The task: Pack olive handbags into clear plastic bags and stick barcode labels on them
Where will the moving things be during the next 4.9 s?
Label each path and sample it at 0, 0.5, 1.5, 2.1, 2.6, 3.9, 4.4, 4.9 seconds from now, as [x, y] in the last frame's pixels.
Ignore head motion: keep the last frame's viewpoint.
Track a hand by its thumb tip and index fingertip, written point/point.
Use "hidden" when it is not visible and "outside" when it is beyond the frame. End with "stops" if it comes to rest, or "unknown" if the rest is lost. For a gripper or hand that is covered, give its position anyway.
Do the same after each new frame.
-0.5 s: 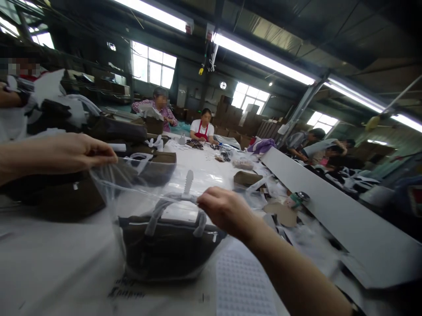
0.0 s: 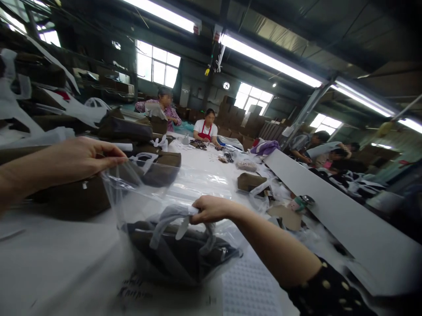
olive handbag with wrapped handles: [179, 251] [170, 245] [181, 205] [177, 238] [175, 235] stops
clear plastic bag: [173, 230] [170, 224] [179, 190] [175, 262] [175, 253] stops
sheet of barcode labels: [249, 288] [249, 288] [249, 288] [249, 288] [249, 288] [260, 268] [259, 261] [252, 259]
left hand: [126, 159]/[115, 157] [112, 151]/[102, 149] [127, 156]/[131, 161] [125, 272]/[119, 285] [192, 235]/[190, 229] [253, 246]/[258, 254] [249, 245]/[257, 256] [244, 242]/[252, 254]
right hand: [190, 224]/[196, 223] [255, 199]/[256, 200] [241, 176]/[240, 178] [221, 261]/[221, 274] [268, 270]/[266, 267] [259, 259]/[259, 253] [264, 260]/[263, 261] [259, 257]/[258, 251]

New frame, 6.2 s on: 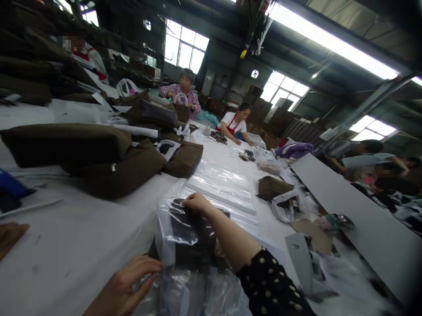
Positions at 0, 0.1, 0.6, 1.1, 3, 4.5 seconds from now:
olive handbag with wrapped handles: [191, 237] [191, 237] [191, 237] [191, 237] [199, 225] [195, 206]
clear plastic bag: [194, 259] [194, 259] [194, 259] [194, 259] [210, 213] [197, 224]
left hand: [155, 281]/[163, 275] [148, 276]/[155, 269] [156, 224]/[157, 220] [171, 218]/[169, 208] [177, 166]/[176, 155] [147, 236]/[148, 245]
right hand: [182, 205]/[185, 207] [182, 204]/[184, 206] [179, 207]/[184, 202] [194, 199]/[196, 194] unknown

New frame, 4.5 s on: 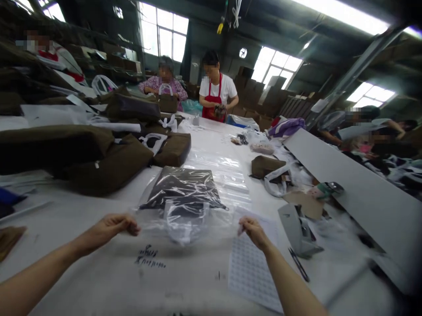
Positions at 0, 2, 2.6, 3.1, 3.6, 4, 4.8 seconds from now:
olive handbag with wrapped handles: [185, 191] [178, 207] [183, 203] [183, 203] [183, 203] [183, 203] [191, 205]
clear plastic bag: [186, 206] [182, 235] [187, 231] [187, 231] [187, 231] [187, 231] [185, 236]
left hand: [131, 220]/[135, 228] [180, 236]/[183, 222] unknown
right hand: [242, 221]/[239, 225] [315, 237]/[313, 237] [327, 243]/[324, 246] [285, 235]/[288, 242] [171, 219]/[175, 211] [224, 231]/[210, 232] [212, 266]/[206, 266]

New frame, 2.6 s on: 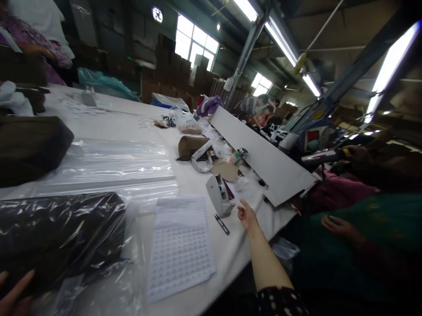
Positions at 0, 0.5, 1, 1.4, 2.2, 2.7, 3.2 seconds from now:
olive handbag with wrapped handles: [56, 241] [56, 241] [56, 241] [56, 241] [66, 236] [57, 273] [39, 277]
clear plastic bag: [69, 259] [69, 259] [69, 259] [69, 259] [51, 293] [43, 309] [29, 308]
right hand: [235, 201]/[235, 203] [199, 213]/[203, 218] outside [121, 249]/[85, 268] [95, 315]/outside [77, 311]/outside outside

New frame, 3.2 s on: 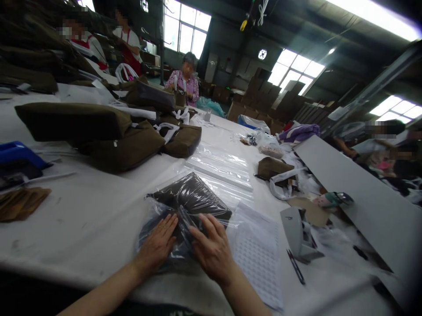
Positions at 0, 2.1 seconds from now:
right hand: [194, 242]/[191, 227] [296, 231]/[305, 241]

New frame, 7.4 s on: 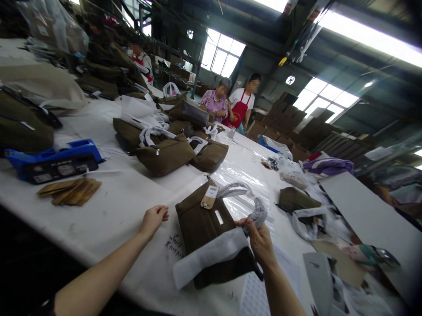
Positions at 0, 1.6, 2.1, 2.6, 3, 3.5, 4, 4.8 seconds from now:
olive handbag with wrapped handles: [210, 235] [208, 264] [201, 263] [196, 263] [200, 241] [214, 263] [214, 244] [218, 242]
right hand: [249, 218]/[239, 222] [244, 242]/[236, 247] [255, 250]/[245, 244] [228, 242]/[228, 244] [241, 236]/[240, 227] [247, 266]/[255, 254] [214, 251]/[225, 228] [235, 250]/[240, 234]

